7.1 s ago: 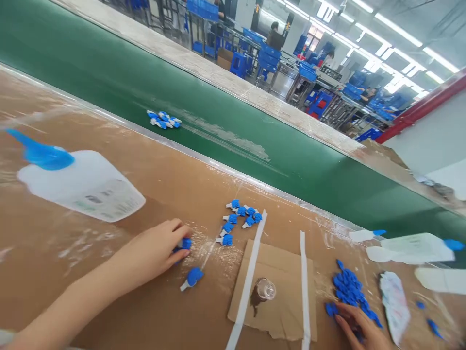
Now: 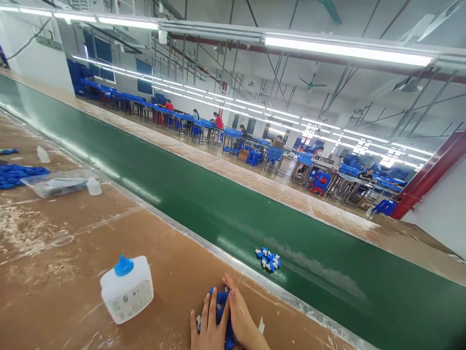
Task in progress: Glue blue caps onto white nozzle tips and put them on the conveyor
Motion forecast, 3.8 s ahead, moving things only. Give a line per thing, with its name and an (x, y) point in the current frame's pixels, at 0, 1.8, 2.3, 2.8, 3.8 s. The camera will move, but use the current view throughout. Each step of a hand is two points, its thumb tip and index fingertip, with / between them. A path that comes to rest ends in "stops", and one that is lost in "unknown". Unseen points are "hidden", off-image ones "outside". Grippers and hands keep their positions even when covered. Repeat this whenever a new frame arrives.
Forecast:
bunch of blue-capped white nozzles: (221, 311) (249, 254) stops

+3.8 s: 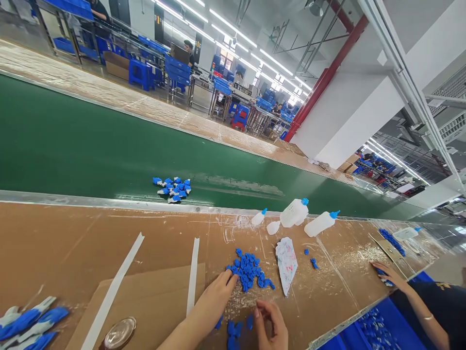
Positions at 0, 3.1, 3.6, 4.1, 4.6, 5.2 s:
blue and white nozzle tip: hidden hidden outside outside (69, 349) outside
small blue cap: hidden (98, 337) (98, 323) hidden hidden hidden
small blue cap: hidden hidden (200, 293) (200, 293) (200, 293) (212, 292)
left hand: (238, 288)/(240, 280) outside outside outside/(55, 341) outside/(60, 337) outside
right hand: (258, 311)/(253, 306) (81, 349)/(107, 337) (88, 326)/(102, 329) unknown

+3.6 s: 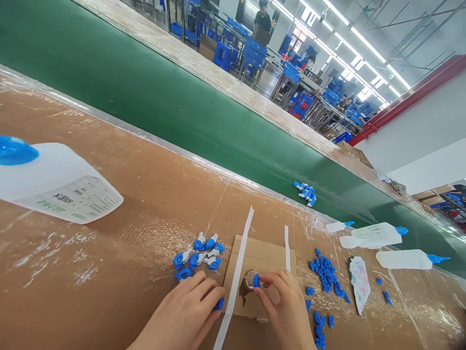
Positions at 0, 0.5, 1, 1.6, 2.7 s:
blue and white nozzle tip: (218, 303) (256, 299) (244, 288) (192, 223) (190, 223)
left hand: (211, 308)/(222, 307) (255, 293)/(260, 288) (248, 288)/(252, 283) (187, 230)/(188, 217) (182, 288)/(194, 284)

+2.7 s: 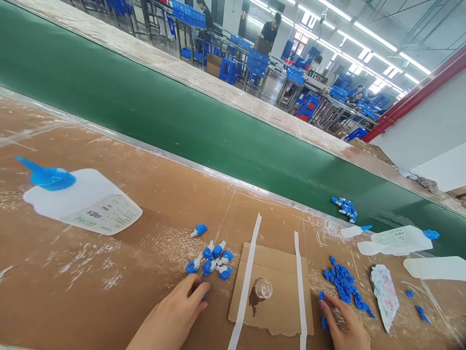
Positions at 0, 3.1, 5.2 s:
blue and white nozzle tip: (199, 289) (178, 223) (178, 223)
blue and white nozzle tip: hidden (187, 274) (239, 312)
left hand: (193, 295)/(205, 291) (187, 279)/(195, 263) (235, 319)/(243, 305)
right hand: (322, 304)/(319, 299) (317, 346)/(314, 340) outside/(258, 330)

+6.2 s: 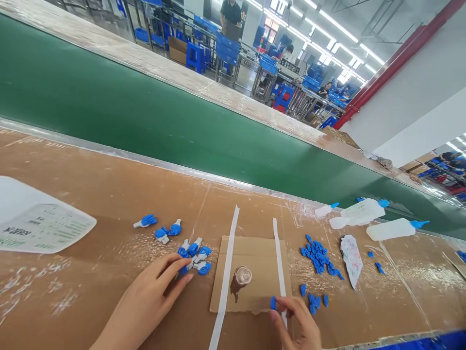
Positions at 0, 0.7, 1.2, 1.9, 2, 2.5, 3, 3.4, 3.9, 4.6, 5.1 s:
blue and white nozzle tip: (184, 269) (189, 297) (209, 293) (204, 282) (203, 283) (225, 298) (173, 274) (166, 239) stops
blue and white nozzle tip: hidden hidden hidden hidden hidden (205, 266) (205, 266) (205, 266) (206, 262) (202, 285) (214, 292)
small blue cap: (284, 306) (243, 274) (257, 289) (248, 274) (249, 275) hidden hidden hidden hidden hidden hidden
small blue cap: hidden hidden hidden hidden hidden hidden hidden (310, 308) (289, 298) (248, 280) (245, 276)
left hand: (184, 272)/(189, 266) (157, 303)/(190, 293) (180, 299)/(210, 286) (181, 299)/(209, 284) (180, 300)/(209, 285) (212, 303)/(229, 283) (171, 278)/(178, 267) (168, 245)/(169, 233) (189, 273)/(211, 270) (190, 288)/(208, 281) (204, 299)/(223, 283)

